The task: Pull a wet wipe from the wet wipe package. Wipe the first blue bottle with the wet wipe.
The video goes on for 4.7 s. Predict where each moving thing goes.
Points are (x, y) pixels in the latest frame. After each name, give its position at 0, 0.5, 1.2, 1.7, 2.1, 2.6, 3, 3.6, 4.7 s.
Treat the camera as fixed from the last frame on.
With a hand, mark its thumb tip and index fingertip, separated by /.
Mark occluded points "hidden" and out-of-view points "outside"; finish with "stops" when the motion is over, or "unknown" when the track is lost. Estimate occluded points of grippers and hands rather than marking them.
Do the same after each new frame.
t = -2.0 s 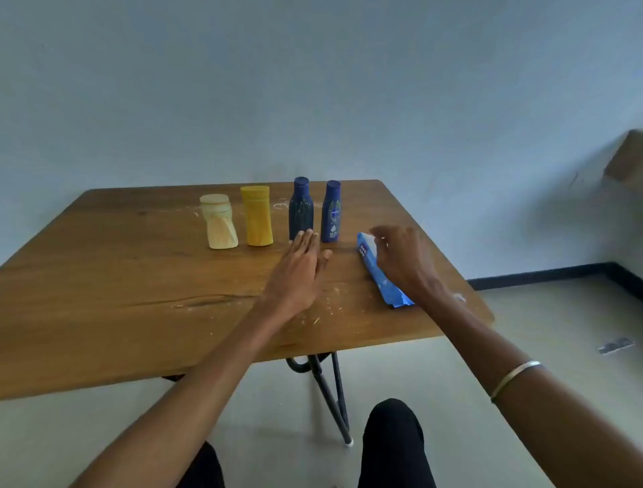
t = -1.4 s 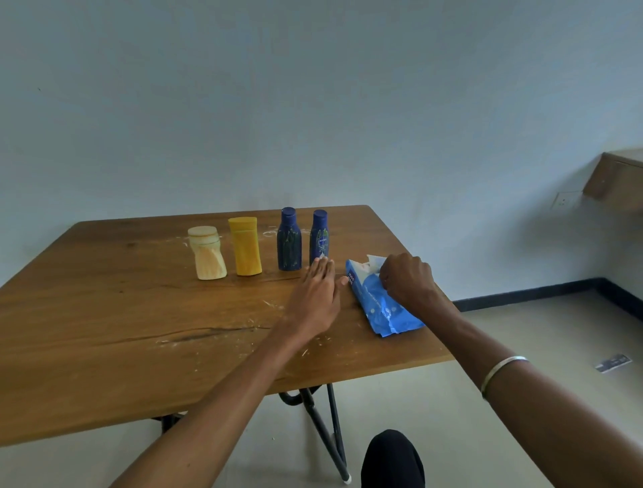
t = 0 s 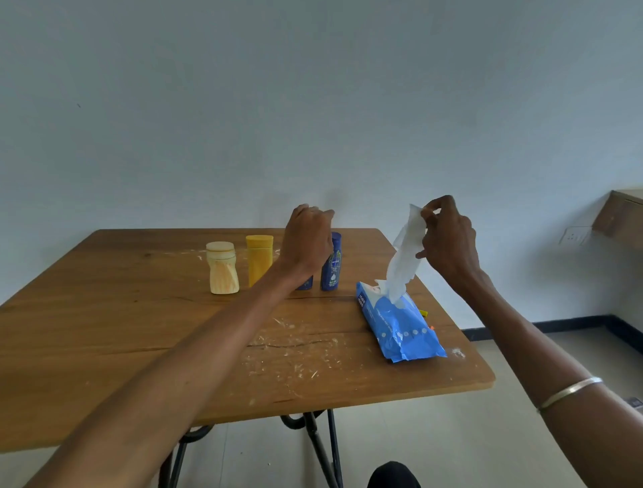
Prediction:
white wet wipe: (405, 254) (392, 234) (380, 240) (328, 256) (321, 273) (330, 282) (328, 273) (312, 259) (301, 296)
blue Nivea lotion bottle: (332, 264) (332, 270) (338, 267) (317, 283) (317, 291) (314, 293) (313, 293) (307, 295) (292, 314)
left hand: (323, 227)/(325, 220) (335, 246)/(340, 244) (335, 246)/(341, 236) (307, 253)/(314, 240) (304, 254)/(309, 246) (305, 257)/(312, 247) (306, 255)/(315, 243) (297, 255)/(306, 246) (287, 279)/(297, 268)
right hand: (434, 224)/(428, 213) (398, 223)/(407, 205) (406, 233)/(385, 220) (345, 239)/(335, 231) (319, 250)/(320, 242) (330, 278)/(326, 266) (326, 274)/(326, 268) (311, 263)/(313, 246) (304, 295)/(305, 281)

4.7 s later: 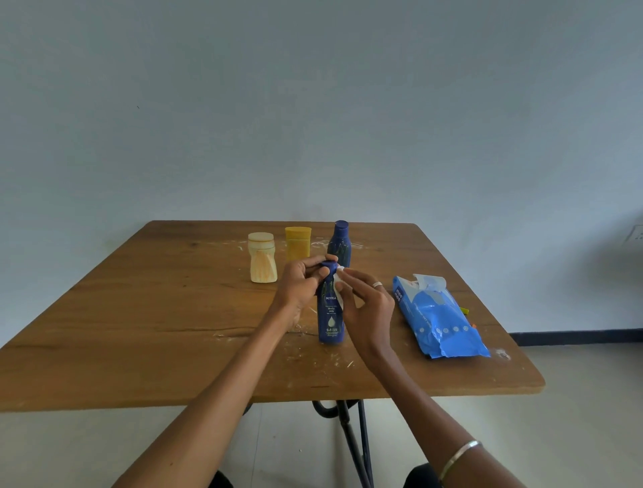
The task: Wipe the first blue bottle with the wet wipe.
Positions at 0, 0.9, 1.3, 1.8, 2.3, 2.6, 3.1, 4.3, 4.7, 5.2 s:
white wet wipe: (340, 287) (342, 291) (349, 331) (338, 295) (329, 337) (327, 314) (338, 330) (333, 276) (323, 273) (322, 280)
left hand: (326, 270)/(335, 260) (325, 276)/(334, 262) (328, 277)/(338, 263) (321, 272)/(327, 264) (320, 276)/(330, 269) (318, 275)/(326, 269) (318, 274)/(325, 267) (320, 276)/(329, 266) (317, 274)/(325, 264) (313, 273)/(327, 268)
right hand: (342, 286)/(343, 272) (344, 279)/(345, 264) (349, 320)/(350, 305) (338, 281)/(340, 272) (339, 332)/(339, 318) (335, 308)/(339, 295) (327, 335)/(339, 322) (333, 281)/(337, 272) (331, 280)/(323, 267) (327, 294)/(328, 276)

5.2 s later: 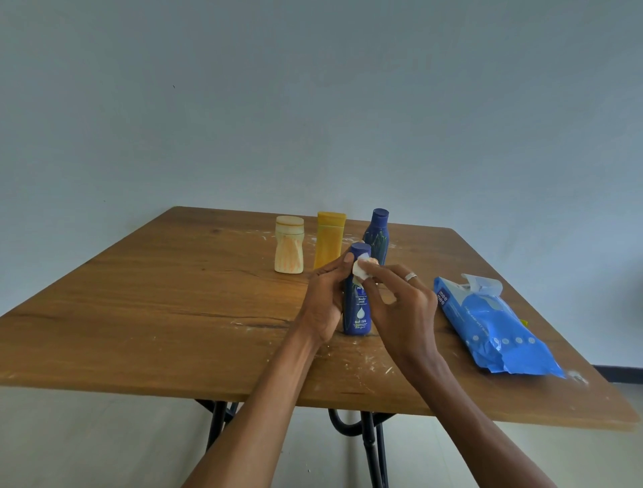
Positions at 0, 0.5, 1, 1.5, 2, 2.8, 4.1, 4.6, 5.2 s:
white wet wipe: (362, 267) (357, 271) (360, 278) (349, 309) (344, 299) (343, 335) (369, 311) (361, 303) (347, 298)
right hand: (366, 283)/(369, 262) (361, 287)/(359, 266) (364, 289)/(361, 272) (358, 321)/(346, 305) (351, 314)/(346, 297) (345, 351)/(344, 327) (367, 314)/(372, 304) (361, 311)/(361, 298) (350, 308)/(345, 292)

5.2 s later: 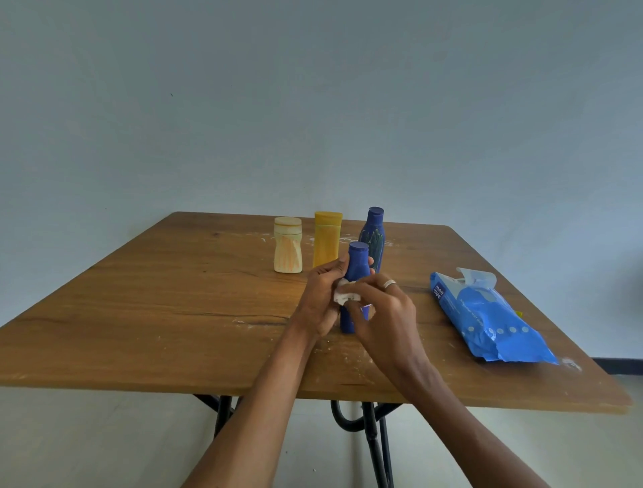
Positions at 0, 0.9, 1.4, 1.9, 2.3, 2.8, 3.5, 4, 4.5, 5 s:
white wet wipe: (345, 294) (368, 241) (359, 240) (370, 271) (375, 286) (385, 318) (355, 319) (358, 266) (370, 255) (375, 281)
blue Nivea lotion bottle: (356, 279) (356, 289) (358, 291) (356, 289) (356, 289) (358, 290) (353, 283) (358, 289) (366, 295) (365, 296)
left hand: (345, 259)/(364, 260) (347, 263)/(364, 264) (351, 261)/(367, 264) (351, 262)/(360, 257) (344, 259)/(358, 258) (345, 261)/(359, 257) (337, 259)/(352, 254) (347, 263)/(367, 258) (356, 266)/(364, 255) (357, 268)/(367, 251)
right hand: (348, 303)/(342, 288) (370, 242)/(368, 231) (368, 238)/(364, 232) (376, 278)/(374, 276) (380, 288)/(377, 282) (385, 320)/(381, 314) (351, 331)/(354, 315) (360, 272)/(363, 262) (373, 255)/(377, 243) (378, 282)/(378, 274)

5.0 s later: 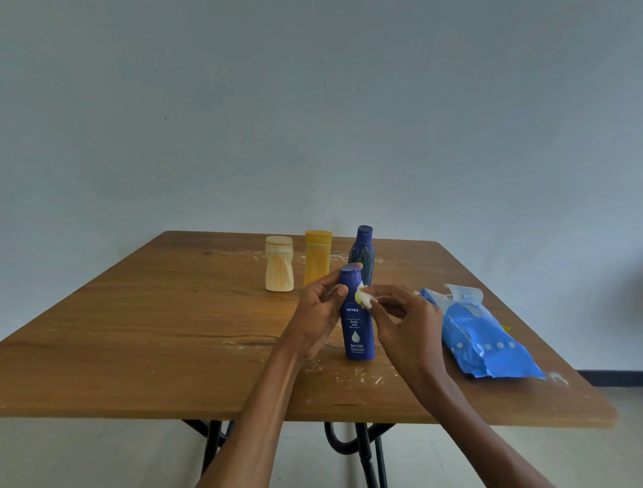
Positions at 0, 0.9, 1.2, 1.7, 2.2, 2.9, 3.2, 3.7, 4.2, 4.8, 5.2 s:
white wet wipe: (364, 299) (348, 347) (348, 355) (365, 334) (355, 295) (345, 275) (339, 282) (344, 319) (348, 324) (361, 294) (332, 302)
blue Nivea lotion bottle: (355, 314) (342, 306) (339, 304) (338, 309) (346, 318) (348, 320) (347, 323) (344, 320) stops
left hand: (347, 286)/(356, 269) (336, 278)/(351, 269) (332, 273)/(345, 268) (322, 270)/(340, 265) (330, 278)/(349, 274) (335, 279)/(347, 272) (342, 282)/(349, 274) (336, 279)/(351, 277) (335, 279)/(349, 278) (335, 282)/(348, 278) (335, 282)/(343, 280)
right hand: (367, 300)/(367, 291) (351, 354)/(347, 345) (350, 357)/(347, 344) (364, 336)/(364, 325) (358, 294)/(359, 286) (350, 277)/(349, 264) (352, 283)/(347, 271) (355, 330)/(347, 313) (356, 343)/(349, 324) (366, 294)/(359, 283) (341, 304)/(337, 292)

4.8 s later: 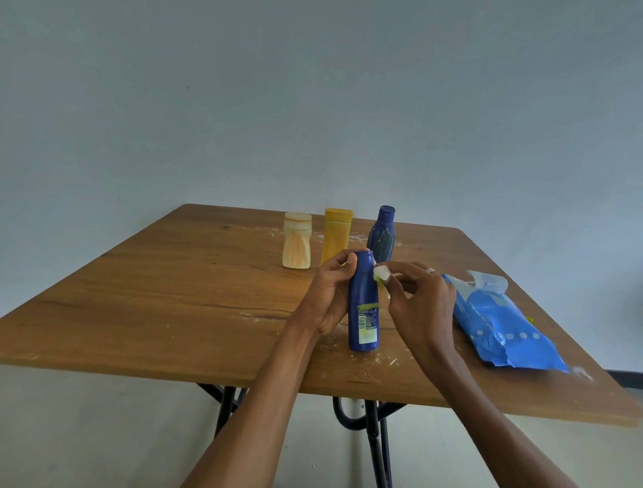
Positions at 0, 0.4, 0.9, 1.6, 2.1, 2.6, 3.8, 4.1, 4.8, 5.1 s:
white wet wipe: (382, 274) (352, 280) (379, 286) (366, 296) (366, 304) (352, 336) (374, 307) (372, 333) (379, 280) (364, 289)
right hand: (386, 275)/(381, 262) (361, 282)/(357, 270) (383, 287)/(380, 278) (371, 301)/(369, 292) (374, 307)/(368, 295) (357, 349)/(352, 333) (379, 311)/(374, 299) (361, 343)/(363, 326) (376, 278)/(376, 266) (367, 315)/(360, 299)

